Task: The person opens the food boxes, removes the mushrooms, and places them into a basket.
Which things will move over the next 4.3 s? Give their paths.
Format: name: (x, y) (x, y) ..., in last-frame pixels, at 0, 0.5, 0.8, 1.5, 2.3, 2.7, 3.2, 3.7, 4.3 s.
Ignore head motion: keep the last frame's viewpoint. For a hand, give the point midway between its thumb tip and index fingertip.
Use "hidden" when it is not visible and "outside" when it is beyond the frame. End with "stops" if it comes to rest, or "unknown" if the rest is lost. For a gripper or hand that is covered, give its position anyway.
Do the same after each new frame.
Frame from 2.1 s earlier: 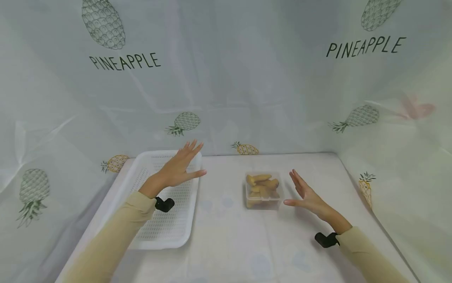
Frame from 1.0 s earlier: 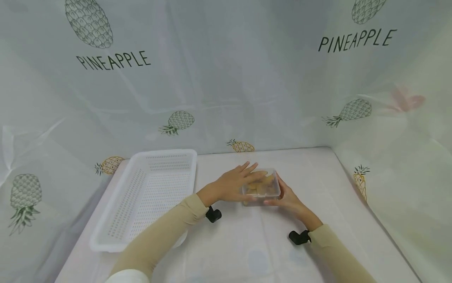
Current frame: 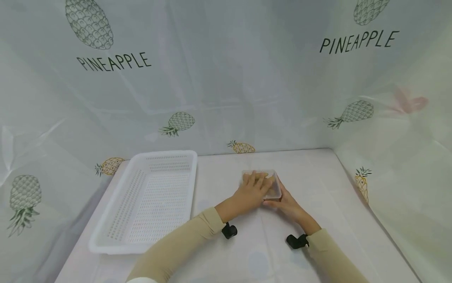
clear plastic box lid: (261, 184) (261, 184) (261, 183) (261, 184) (261, 183) (262, 182) (262, 180) (261, 173) (259, 159)
left hand: (272, 193) (271, 194) (272, 194) (273, 195) (271, 190) (271, 189) (272, 187) (267, 175) (255, 156)

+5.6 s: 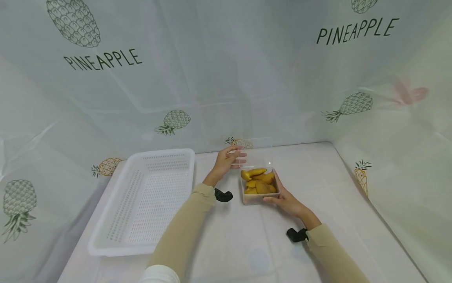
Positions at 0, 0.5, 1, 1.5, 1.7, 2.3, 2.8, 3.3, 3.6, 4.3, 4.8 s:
clear plastic box lid: (254, 152) (254, 155) (253, 161) (253, 162) (253, 161) (251, 156) stops
left hand: (242, 149) (241, 156) (241, 163) (241, 165) (241, 162) (235, 153) (242, 151) (256, 170) (258, 173) stops

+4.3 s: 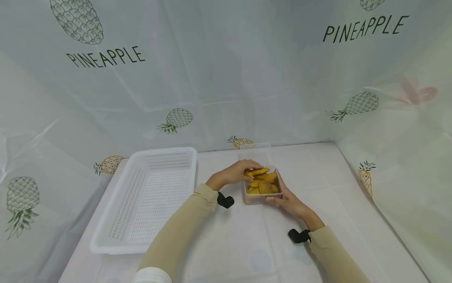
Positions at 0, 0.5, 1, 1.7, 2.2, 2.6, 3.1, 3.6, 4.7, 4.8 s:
yellow-brown mushroom: (256, 172) (256, 172) (255, 173) (256, 172) (260, 171) (253, 164) (227, 155) (189, 156) (173, 177) (173, 179)
left hand: (261, 176) (260, 176) (259, 176) (260, 175) (263, 173) (256, 166) (229, 157) (191, 157) (175, 179) (174, 179)

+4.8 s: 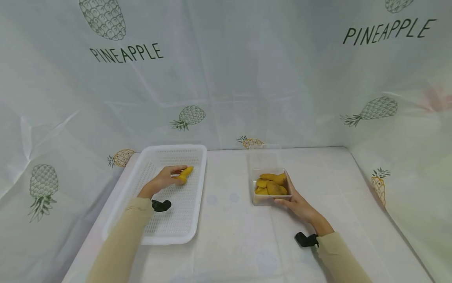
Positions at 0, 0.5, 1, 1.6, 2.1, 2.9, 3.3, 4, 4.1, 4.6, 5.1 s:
left hand: (184, 175) (181, 172) (194, 159) (242, 160) (269, 173) (281, 191) (281, 192) (280, 192) (279, 192) (280, 190) (283, 183)

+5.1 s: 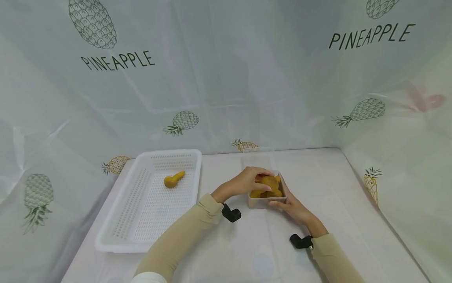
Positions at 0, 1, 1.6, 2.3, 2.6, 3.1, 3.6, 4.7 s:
yellow-brown mushroom: (267, 185) (231, 168) (197, 168) (182, 176) (183, 181) (184, 185) (187, 182) (187, 182)
left hand: (276, 185) (239, 164) (202, 161) (187, 170) (188, 176) (189, 179) (185, 171) (232, 163)

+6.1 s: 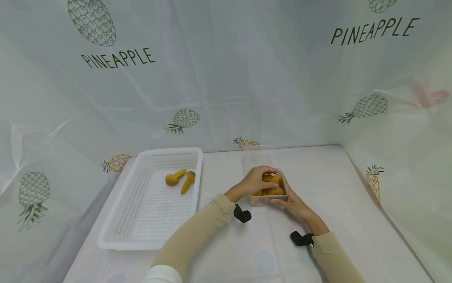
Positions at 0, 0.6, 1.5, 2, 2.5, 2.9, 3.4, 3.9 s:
yellow-brown mushroom: (273, 179) (274, 179) (275, 171) (269, 162) (240, 150) (212, 148) (187, 158) (178, 173)
left hand: (282, 180) (282, 180) (282, 171) (274, 160) (243, 148) (213, 146) (187, 156) (178, 173)

